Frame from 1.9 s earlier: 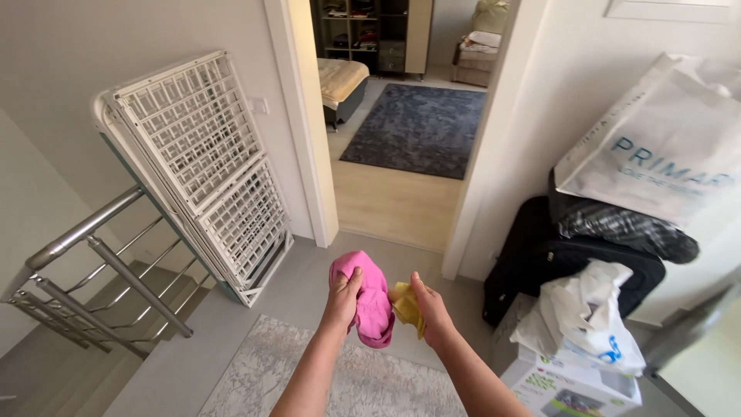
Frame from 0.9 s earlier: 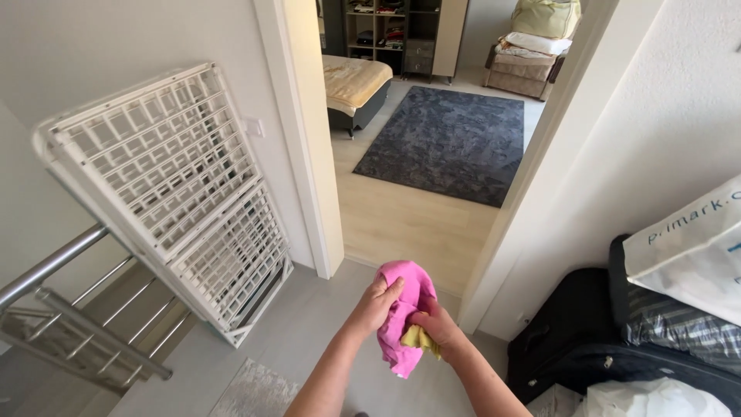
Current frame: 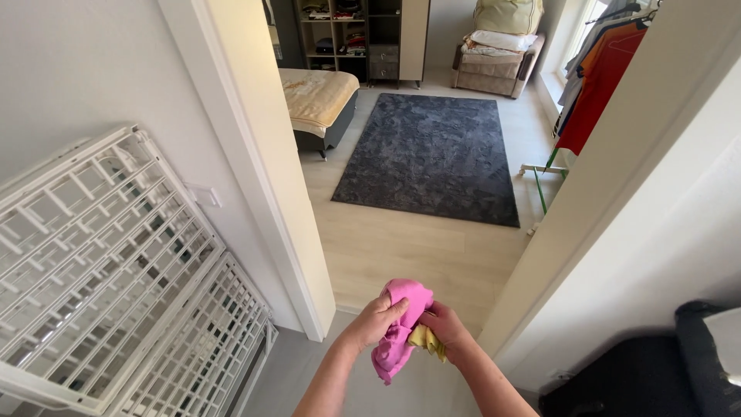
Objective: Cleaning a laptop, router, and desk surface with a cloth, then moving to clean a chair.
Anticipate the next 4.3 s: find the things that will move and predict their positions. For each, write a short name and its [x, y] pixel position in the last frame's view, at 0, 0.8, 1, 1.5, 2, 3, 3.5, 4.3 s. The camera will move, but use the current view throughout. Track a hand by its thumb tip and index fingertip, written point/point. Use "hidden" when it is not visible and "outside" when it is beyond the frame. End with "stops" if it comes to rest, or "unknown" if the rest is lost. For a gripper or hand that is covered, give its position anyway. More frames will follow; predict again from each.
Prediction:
pink cloth: [398, 326] [419, 234] [430, 223] [432, 206] [419, 171] [404, 127] [419, 104] [419, 102]
yellow cloth: [425, 339] [438, 241] [448, 226] [451, 211] [442, 178] [421, 132] [433, 109] [434, 106]
left hand: [408, 300]/[415, 292] [421, 205]/[421, 204] [430, 193]/[430, 194] [432, 174]/[430, 177] [422, 136]/[425, 146] [403, 100]/[407, 108] [417, 81]/[419, 89] [416, 78]/[420, 85]
right hand: [415, 317]/[411, 316] [429, 224]/[424, 223] [440, 211]/[434, 210] [444, 198]/[439, 196] [437, 166]/[433, 164] [417, 123]/[414, 123] [428, 99]/[426, 101] [430, 97]/[428, 99]

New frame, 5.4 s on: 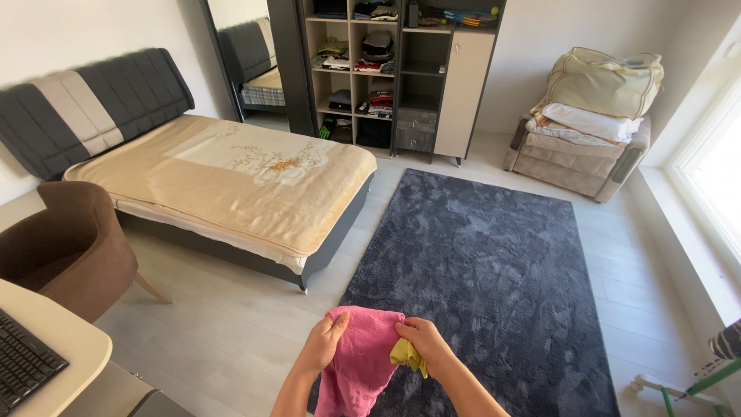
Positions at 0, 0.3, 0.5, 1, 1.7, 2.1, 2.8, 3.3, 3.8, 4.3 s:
pink cloth: [360, 357] [347, 341] [342, 323] [356, 265] [356, 241] [330, 248] [279, 253] [227, 263] [220, 269] [172, 267]
yellow cloth: [408, 356] [393, 335] [383, 316] [390, 258] [386, 233] [363, 236] [315, 231] [269, 230] [242, 231] [218, 237]
left hand: [347, 312]/[354, 327] [332, 296]/[335, 318] [324, 283]/[327, 304] [339, 234]/[345, 250] [336, 217]/[329, 236] [304, 224]/[297, 241] [235, 236]/[236, 251] [178, 253]/[169, 261] [207, 290]/[197, 300] [146, 273]/[162, 274]
right hand: [394, 324]/[397, 335] [380, 307]/[381, 316] [369, 292]/[376, 300] [378, 238]/[387, 245] [374, 215]/[375, 222] [349, 220]/[349, 227] [298, 219]/[298, 225] [250, 221]/[254, 221] [224, 223]/[225, 225] [197, 239]/[196, 247]

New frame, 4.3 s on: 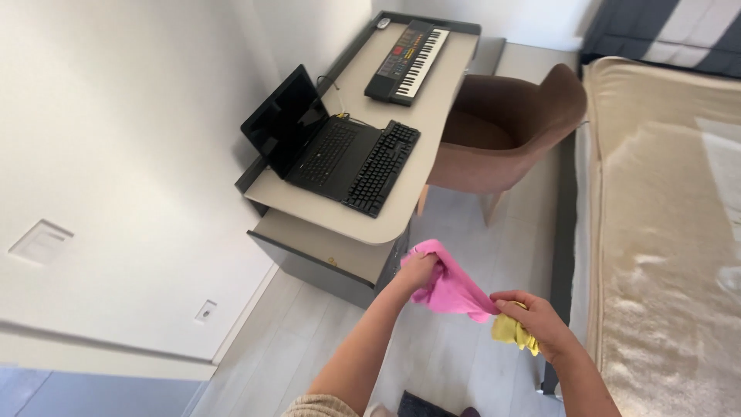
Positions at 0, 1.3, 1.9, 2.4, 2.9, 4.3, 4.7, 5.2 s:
pink cloth: [449, 285] [431, 199] [390, 181] [376, 195] [383, 182] [389, 152] stops
yellow cloth: [513, 331] [620, 268] [603, 230] [560, 182] [542, 164] [614, 133] [591, 133] [580, 136]
brown upholstered chair: [498, 131] [498, 131] [498, 131] [498, 131] [498, 131] [510, 117] [497, 136] [501, 140]
left hand: [434, 259]/[440, 275] [421, 184]/[443, 188] [361, 152]/[365, 148] [351, 159]/[342, 167] [359, 141]/[346, 142] [483, 115]/[478, 119] [460, 141]/[455, 149] [447, 160]/[441, 173]
right hand: [497, 303]/[488, 302] [616, 249]/[616, 249] [599, 210]/[599, 214] [556, 162]/[554, 168] [537, 146]/[537, 153] [621, 114]/[610, 123] [592, 123]/[587, 125] [569, 114]/[586, 132]

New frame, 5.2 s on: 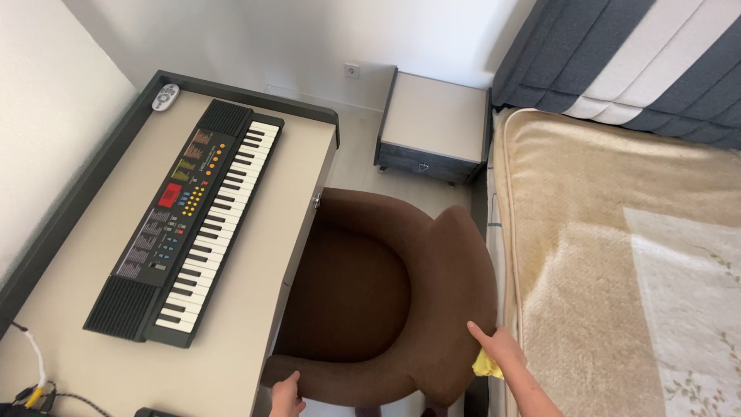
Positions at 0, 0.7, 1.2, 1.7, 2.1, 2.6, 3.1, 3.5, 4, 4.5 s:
yellow cloth: [485, 365] [489, 366] [517, 345] [545, 324] [568, 262] [578, 243] [501, 282] [438, 292] [378, 296] [293, 302]
brown upholstered chair: [382, 301] [386, 294] [402, 290] [442, 254] [467, 204] [478, 188] [466, 192] stops
left hand: [295, 369]/[290, 384] [294, 371]/[284, 398] [305, 375]/[298, 397] [355, 327]/[347, 336] [398, 275]/[385, 278] [420, 255]/[397, 260] [440, 268]/[436, 274] [420, 276]/[429, 288] [361, 308]/[354, 319] [266, 269]/[285, 277]
right hand: [468, 322]/[495, 336] [470, 320]/[493, 334] [487, 329]/[503, 336] [525, 282]/[536, 291] [549, 227]/[564, 238] [563, 208]/[579, 225] [498, 264]/[497, 266] [437, 271]/[422, 268] [387, 273]/[375, 269] [300, 280]/[283, 256]

